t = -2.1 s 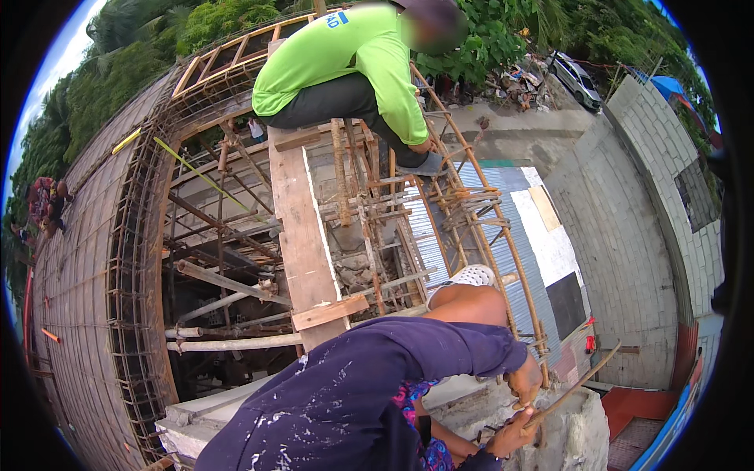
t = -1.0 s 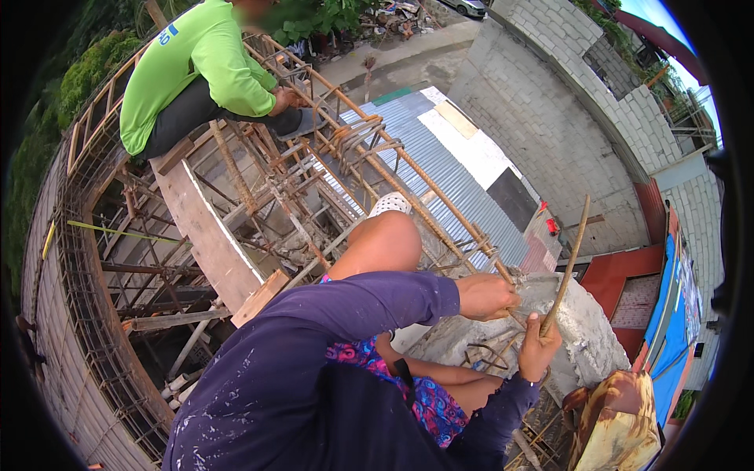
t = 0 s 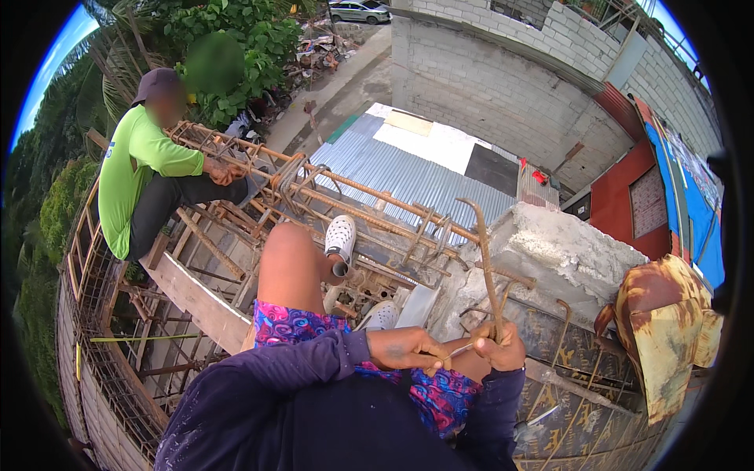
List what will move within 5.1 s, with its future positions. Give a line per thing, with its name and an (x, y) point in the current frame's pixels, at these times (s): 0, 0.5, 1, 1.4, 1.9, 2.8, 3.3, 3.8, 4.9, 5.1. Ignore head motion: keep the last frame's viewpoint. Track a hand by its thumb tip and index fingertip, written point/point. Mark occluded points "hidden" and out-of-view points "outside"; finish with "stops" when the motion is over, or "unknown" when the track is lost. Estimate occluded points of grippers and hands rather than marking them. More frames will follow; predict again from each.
hooked rebar tying tool: (489, 280) (531, 171) (538, 172) (540, 171) (539, 169) (540, 173) (539, 174) (540, 176) (537, 170) (538, 169)
rectangular steel rebar stirrup: hidden hidden (300, 163) (324, 178) (350, 189) (387, 204) (401, 211) stops
left hand: (441, 366)/(448, 368) (350, 194)/(356, 195) (307, 181)/(300, 179) (311, 188)/(309, 188) (348, 196)/(335, 199) (386, 212)/(374, 215) (398, 217)/(386, 220) stops
right hand: (477, 339)/(477, 344) (536, 201)/(546, 201) (548, 199)/(555, 196) (549, 197)/(556, 195) (547, 199)/(554, 196) (547, 197)/(553, 195) (547, 196)/(553, 194) stops

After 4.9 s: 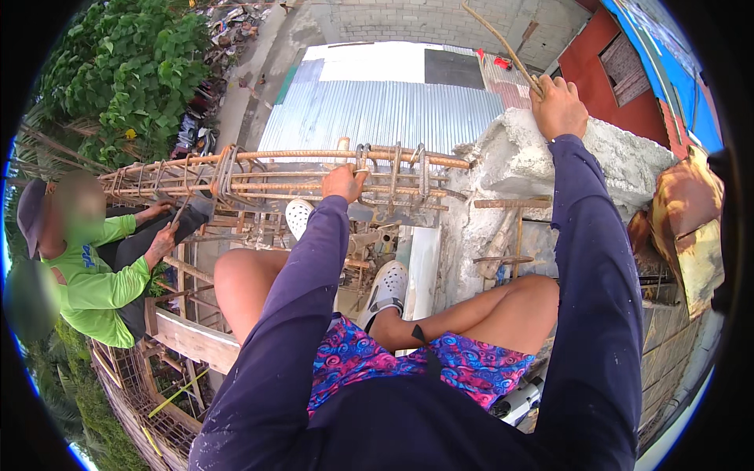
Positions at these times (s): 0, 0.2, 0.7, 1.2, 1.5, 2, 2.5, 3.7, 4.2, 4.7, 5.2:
hooked rebar tying tool: (516, 59) (517, 57) (516, 56) (518, 56) (506, 51) (423, 255) (428, 269) (389, 260) (392, 257) (392, 253) (401, 248)
thin tie wire: hidden hidden hidden (320, 154) (318, 166) hidden hidden hidden (346, 190) (352, 196) (364, 198)
left hand: (366, 172)/(352, 175) (364, 166)/(353, 170) (364, 166)/(351, 170) (324, 154)/(322, 157) (314, 171)/(323, 171) (320, 169)/(321, 162) (328, 181)/(325, 174) (328, 174)/(337, 180) (339, 190)/(344, 196) (354, 205)/(361, 207) (363, 203)/(371, 203)
right hand: (534, 90)/(542, 82) (535, 86)/(543, 78) (535, 87)/(542, 80) (536, 85)/(544, 78) (524, 86)/(534, 80) (429, 312)/(429, 312) (432, 323)/(432, 324) (396, 278)/(382, 283) (401, 275)/(402, 285) (399, 276)/(399, 288) (406, 277)/(409, 282)

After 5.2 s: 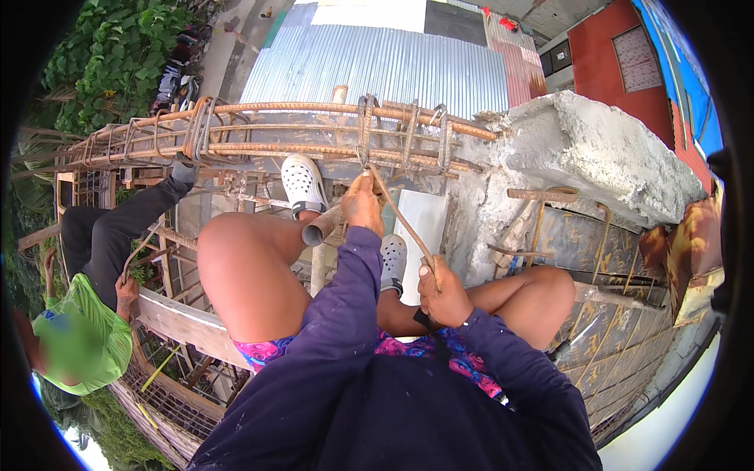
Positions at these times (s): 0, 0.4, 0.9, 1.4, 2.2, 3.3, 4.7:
hooked rebar tying tool: (411, 233) (443, 210) (437, 187) (393, 247) (430, 215) (405, 231) (453, 198)
left hand: (365, 172)/(374, 172) (374, 170)/(384, 167) (380, 169)/(391, 166) (372, 162)/(392, 165) (378, 147)/(383, 148) (386, 159)/(393, 165) (397, 167)/(397, 173)
right hand: (416, 269)/(417, 272) (456, 243)/(457, 244) (492, 226)/(491, 208) (403, 281)/(400, 291) (442, 252)/(448, 260) (415, 247)/(407, 244) (464, 215)/(462, 223)

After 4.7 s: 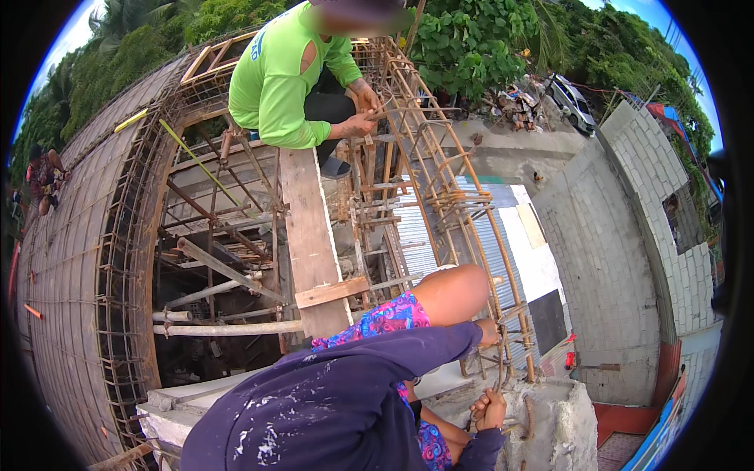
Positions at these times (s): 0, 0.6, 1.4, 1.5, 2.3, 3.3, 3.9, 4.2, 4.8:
hooked rebar tying tool: (500, 377) (507, 366) (471, 369) (456, 368) (442, 367) (484, 384) (491, 378) (497, 377) (485, 348)
left hand: (495, 339)/(488, 342) (494, 341)/(492, 345) (481, 353)/(474, 352) (469, 353)/(464, 352) (467, 347)/(451, 352) (492, 365)/(482, 380) (492, 357)/(489, 371) (501, 370)/(493, 382) (494, 346)/(488, 358)
right hand: (492, 388)/(487, 390) (496, 382)/(496, 384) (464, 385)/(473, 381) (445, 381)/(457, 379) (431, 377)/(430, 382) (478, 414)/(485, 409) (495, 386)/(494, 395) (497, 393)/(498, 399) (485, 362)/(487, 370)

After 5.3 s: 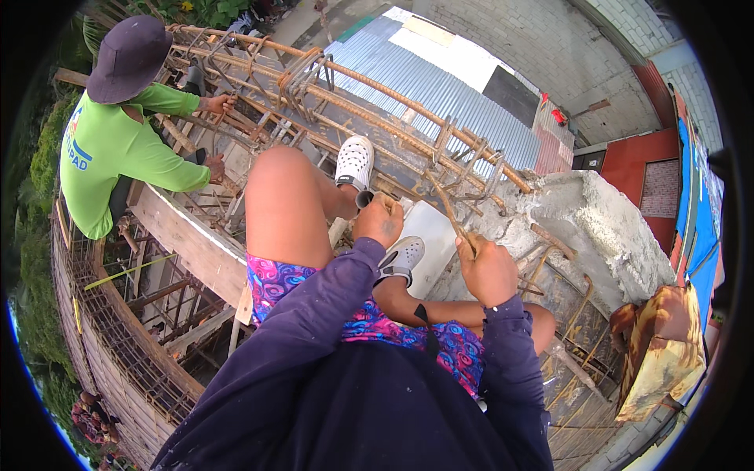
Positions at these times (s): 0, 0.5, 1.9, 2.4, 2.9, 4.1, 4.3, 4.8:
hooked rebar tying tool: (456, 221) (456, 206) (558, 214) (610, 182) (678, 129) (643, 246) (641, 261) (623, 235)
thin tie wire: hidden hidden hidden hidden hidden (527, 252) (509, 337) (558, 245)
left hand: (399, 207)/(386, 210) (375, 204)/(367, 213) (502, 175)/(499, 187) unknown
right hand: (463, 242)/(471, 248) (467, 260)/(460, 258) (528, 250)/(506, 272) unknown

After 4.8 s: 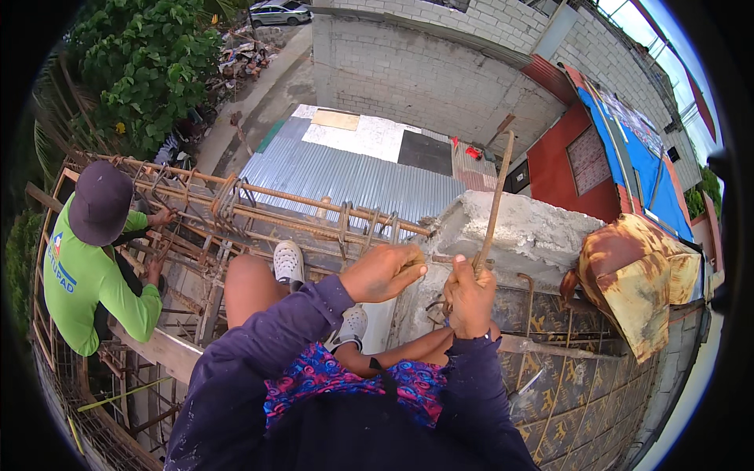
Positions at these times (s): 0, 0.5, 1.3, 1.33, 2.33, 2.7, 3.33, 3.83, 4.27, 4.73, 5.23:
hooked rebar tying tool: (491, 224) (309, 114) (371, 167) (375, 155) (394, 182) (370, 289) (359, 301) (360, 308) (360, 316) (358, 308) (362, 305)
thin tie wire: (436, 260) (241, 140) hidden hidden (365, 191) (337, 186) (344, 206) (284, 196) (313, 212) (341, 227) (354, 209)
left hand: (424, 272)/(415, 269) (239, 150)/(252, 166) (293, 190)/(294, 200) (303, 197)/(302, 206) (326, 218)/(335, 227) (322, 190)/(325, 199) (335, 203)/(333, 211) (294, 212)/(299, 212) (306, 264)/(309, 264) (323, 228)/(327, 229) (334, 220)/(337, 227)
right hand: (459, 257)/(453, 277) (324, 132)/(335, 134) (378, 191)/(384, 201) (378, 189)/(385, 199) (397, 204)/(389, 225) (376, 315)/(367, 329) (365, 320)/(354, 328) (365, 325)/(358, 334) (365, 327)/(358, 337) (367, 326)/(359, 334) (374, 326)/(365, 335)

